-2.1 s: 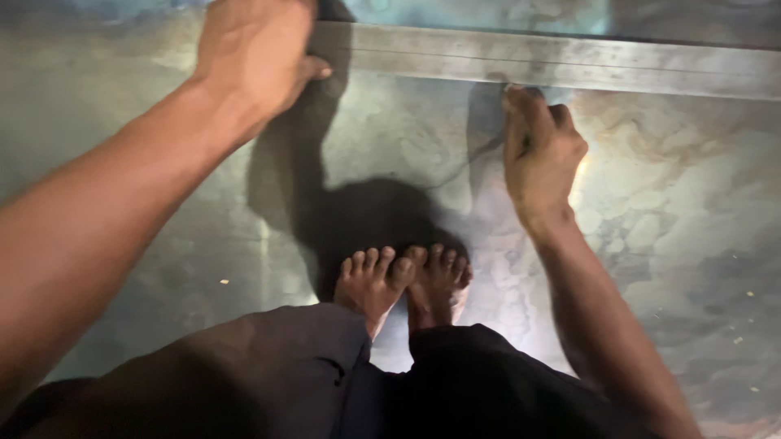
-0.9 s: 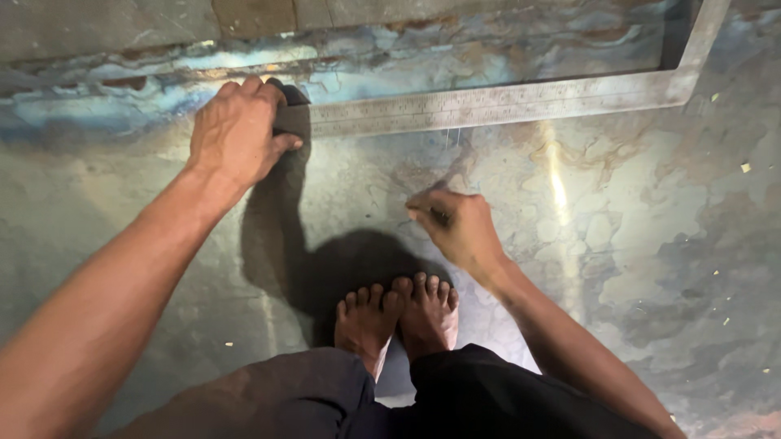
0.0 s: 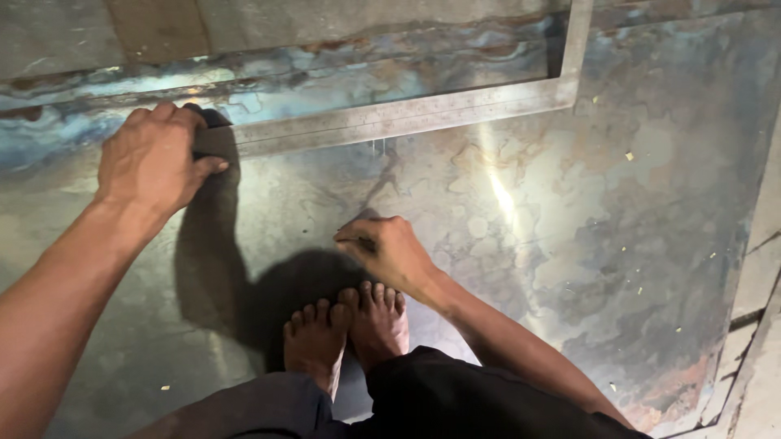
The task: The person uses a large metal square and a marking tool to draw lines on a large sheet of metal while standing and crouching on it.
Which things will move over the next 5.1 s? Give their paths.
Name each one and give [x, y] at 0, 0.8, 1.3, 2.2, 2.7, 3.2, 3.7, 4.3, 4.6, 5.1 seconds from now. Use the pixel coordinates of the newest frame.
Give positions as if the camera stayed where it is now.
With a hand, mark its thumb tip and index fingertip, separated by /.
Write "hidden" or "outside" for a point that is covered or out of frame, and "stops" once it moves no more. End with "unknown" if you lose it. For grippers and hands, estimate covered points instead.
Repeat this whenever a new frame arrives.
large steel L-shaped square: [393, 118] [396, 119] [396, 119] [393, 118] [388, 119] [391, 122] [387, 120] [393, 124] [245, 134] [122, 170]
small marking tool: [358, 241] [355, 249] [392, 183] [382, 180] [365, 161] [374, 223] [342, 164] [294, 261] [302, 90] [252, 122]
left hand: [224, 168]/[200, 128] [221, 167]/[200, 130] [222, 164]/[199, 126] [222, 165]/[199, 127] [223, 167]/[198, 131] [225, 166]/[195, 133] [225, 166]/[197, 132] [220, 173]/[193, 137] [29, 195]/outside outside
right hand: [345, 245]/[342, 235] [338, 254]/[337, 244] [372, 189]/[369, 182] [367, 197]/[379, 205] [361, 158]/[356, 147] [369, 209]/[368, 214] [340, 163]/[335, 153] [281, 265]/[289, 253] [267, 149]/[295, 90] [232, 163]/[248, 117]

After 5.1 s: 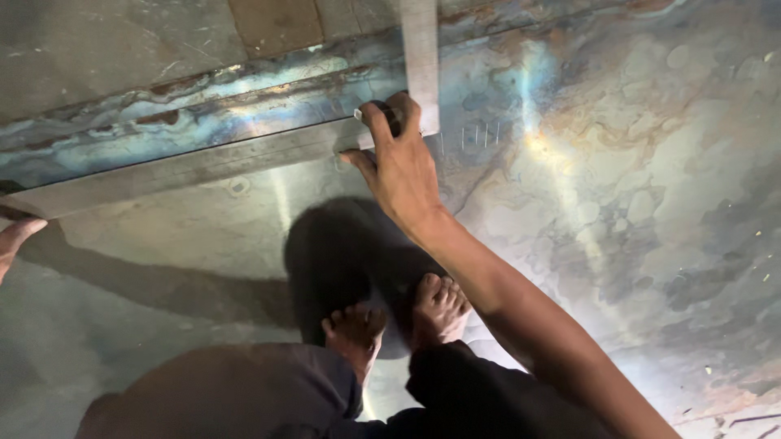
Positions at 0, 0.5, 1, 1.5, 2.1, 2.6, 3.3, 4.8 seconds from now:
large steel L-shaped square: [232, 160] [234, 150] [239, 168] [225, 164] [220, 172] [220, 172] [222, 172] [227, 165]
small marking tool: [365, 116] [367, 116] [362, 152] [248, 331] [224, 204] [227, 197] [208, 208] [223, 290]
left hand: [71, 212]/[73, 227] [59, 202]/[35, 196] [55, 233]/[17, 201] [62, 218]/[12, 182] [62, 223]/[29, 191] [63, 225]/[30, 193] [62, 228]/[28, 196] [55, 228]/[21, 194]
right hand: [345, 159]/[362, 112] [350, 154]/[368, 111] [357, 163]/[363, 125] [244, 329]/[233, 312] [227, 208]/[217, 196] [224, 191]/[221, 187] [212, 210]/[202, 201] [212, 299]/[212, 289]

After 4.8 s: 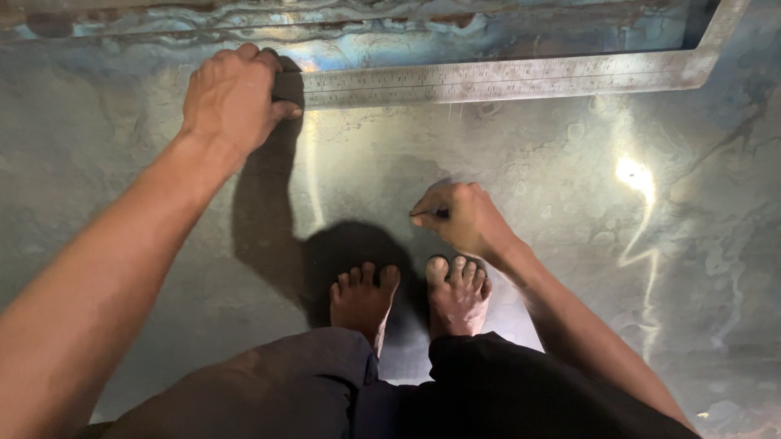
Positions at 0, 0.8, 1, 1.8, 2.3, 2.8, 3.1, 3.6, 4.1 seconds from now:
small marking tool: [432, 213] [449, 122] [447, 120] [451, 130] [451, 129] [442, 143] [443, 138] [451, 122] [449, 160]
right hand: [420, 220]/[418, 212] [450, 126]/[449, 114] [448, 126]/[449, 114] [451, 131]/[453, 123] [444, 130]/[444, 121] [439, 144]/[443, 137] [444, 144]/[449, 134] [448, 126]/[450, 114] [438, 167]/[432, 161]

